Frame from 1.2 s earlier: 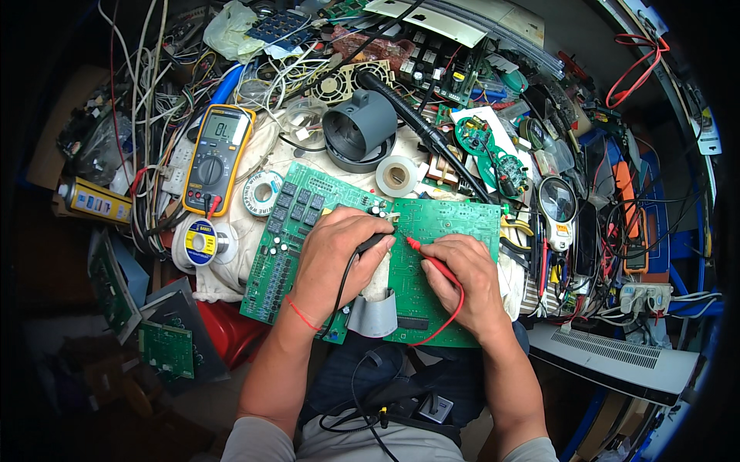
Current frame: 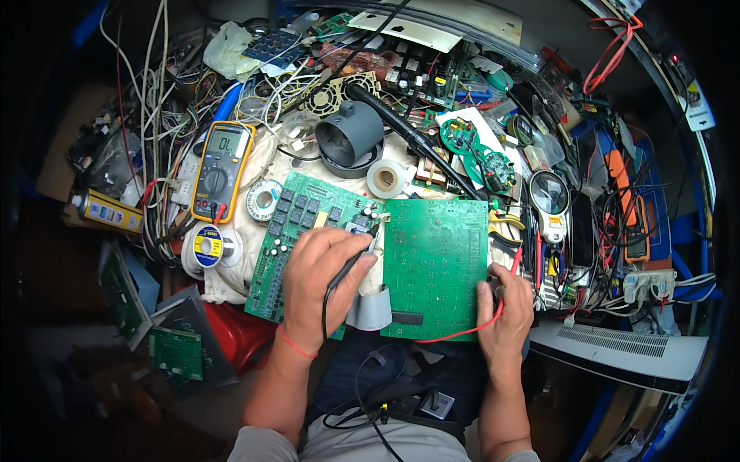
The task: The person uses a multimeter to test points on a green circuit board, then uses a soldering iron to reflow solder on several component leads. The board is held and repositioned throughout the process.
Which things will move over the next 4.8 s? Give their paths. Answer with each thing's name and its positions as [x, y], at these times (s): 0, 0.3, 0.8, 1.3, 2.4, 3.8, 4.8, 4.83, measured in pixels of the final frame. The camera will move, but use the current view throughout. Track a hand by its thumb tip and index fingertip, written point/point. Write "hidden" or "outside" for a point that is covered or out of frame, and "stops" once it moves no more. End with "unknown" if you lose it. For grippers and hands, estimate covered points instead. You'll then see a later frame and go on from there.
green circuit board with digit displays and buttons: [435, 269] [436, 269] [361, 266] [327, 271] [325, 266] [332, 265] [322, 263] [322, 264]
red multimeter probe: [511, 277] [506, 286] [380, 318] [449, 250] [428, 235] stops
black multimeter probe: [348, 267] [371, 306] [288, 330] [244, 301] [235, 289] hidden [231, 287] [230, 287]
left hand: [367, 259]/[366, 239] [390, 312]/[394, 292] [338, 361]/[296, 306] [264, 316]/[244, 287] [252, 301]/[236, 277] unknown
right hand: [485, 284]/[496, 266] [470, 297]/[484, 277] [345, 367]/[355, 351] [421, 254]/[425, 244] [394, 240]/[410, 236] stops

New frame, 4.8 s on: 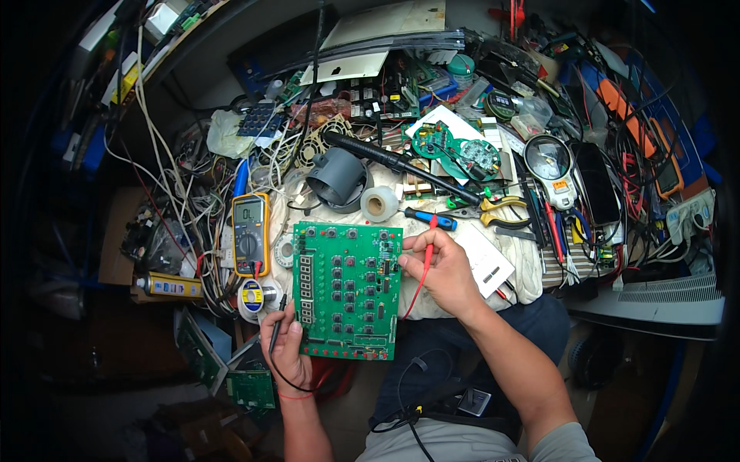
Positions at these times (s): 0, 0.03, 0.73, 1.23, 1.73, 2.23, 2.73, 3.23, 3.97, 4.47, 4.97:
black multimeter probe: [277, 323] [277, 324] [293, 331] [310, 282] [333, 275] [348, 277] [351, 278] [353, 278] [362, 274] stops
left hand: [296, 326]/[280, 310] [296, 325]/[281, 310] [305, 328]/[297, 314] [316, 271]/[319, 246] [351, 267]/[351, 253] [367, 272]/[363, 261] [370, 272]/[367, 261] [370, 272]/[369, 260] [377, 272]/[373, 259] stops
right hand: [400, 259]/[415, 253] [400, 258]/[414, 253] [392, 252]/[402, 245] [394, 250]/[401, 233] [428, 231]/[415, 222] [407, 251]/[405, 243] [408, 248]/[402, 245] [408, 247]/[402, 242] [413, 244]/[409, 240] stops

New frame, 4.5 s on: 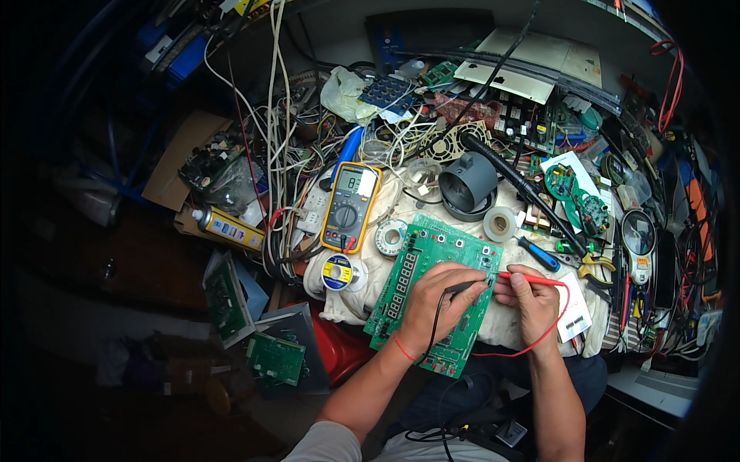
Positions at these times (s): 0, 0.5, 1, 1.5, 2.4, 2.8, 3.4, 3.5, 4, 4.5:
green circuit board with digit displays and buttons: [436, 300] [436, 300] [436, 300] [436, 300] [424, 297] [425, 297] [454, 306] [465, 308] [513, 325] [518, 328]
red multimeter probe: [531, 278] [531, 279] [539, 283] [522, 382] [530, 406] [522, 408] [551, 390] [558, 389] [527, 403] [535, 403]
black multimeter probe: [465, 285] [464, 285] [456, 285] [508, 375] [520, 396] [510, 397] [541, 373] [548, 373] [515, 395] [527, 395]
left hand: [479, 288]/[482, 274] [480, 287]/[482, 275] [477, 286]/[477, 271] [491, 359]/[492, 341] [364, 339]/[360, 323] [362, 344]/[360, 325] [398, 381]/[392, 351] [419, 394]/[412, 361] [478, 338]/[477, 321] [497, 240]/[506, 207]
right hand: [515, 272]/[507, 266] [515, 273]/[507, 267] [525, 276]/[517, 267] [492, 375]/[495, 362] [506, 389]/[511, 385] [497, 386]/[501, 381] [526, 364]/[533, 355] [528, 365]/[536, 355] [488, 386]/[503, 353] [499, 385]/[513, 357]

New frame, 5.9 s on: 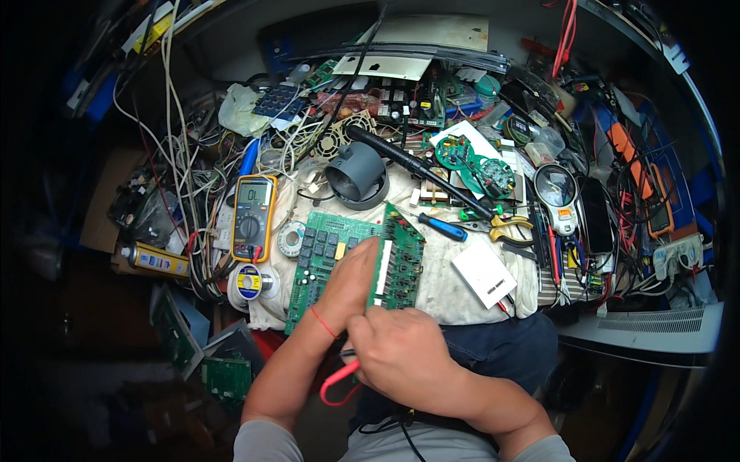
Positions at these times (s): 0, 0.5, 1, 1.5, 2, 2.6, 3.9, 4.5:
green circuit board with digit displays and buttons: [397, 277] [394, 285] [393, 293] stops
red multimeter probe: [345, 371] [340, 354] [397, 381] [388, 445] [403, 446] [423, 446] [449, 454] [471, 422]
black multimeter probe: [349, 352] [340, 344] [392, 364] hidden hidden [397, 419] [426, 445] [328, 418]
left hand: [390, 278]/[394, 246] [310, 305]/[318, 289] [307, 341]/[333, 319] [314, 333]/[316, 313] [243, 205]/[242, 185] [234, 196]/[235, 187] [268, 320]/[272, 328] [354, 374]/[347, 348]
right hand: [353, 353]/[361, 337] [343, 336]/[347, 319] [373, 363]/[369, 327] [380, 447]/[357, 431] [386, 461]/[390, 449] [392, 456]/[399, 447] [416, 449]/[406, 439] [444, 394]/[442, 383]

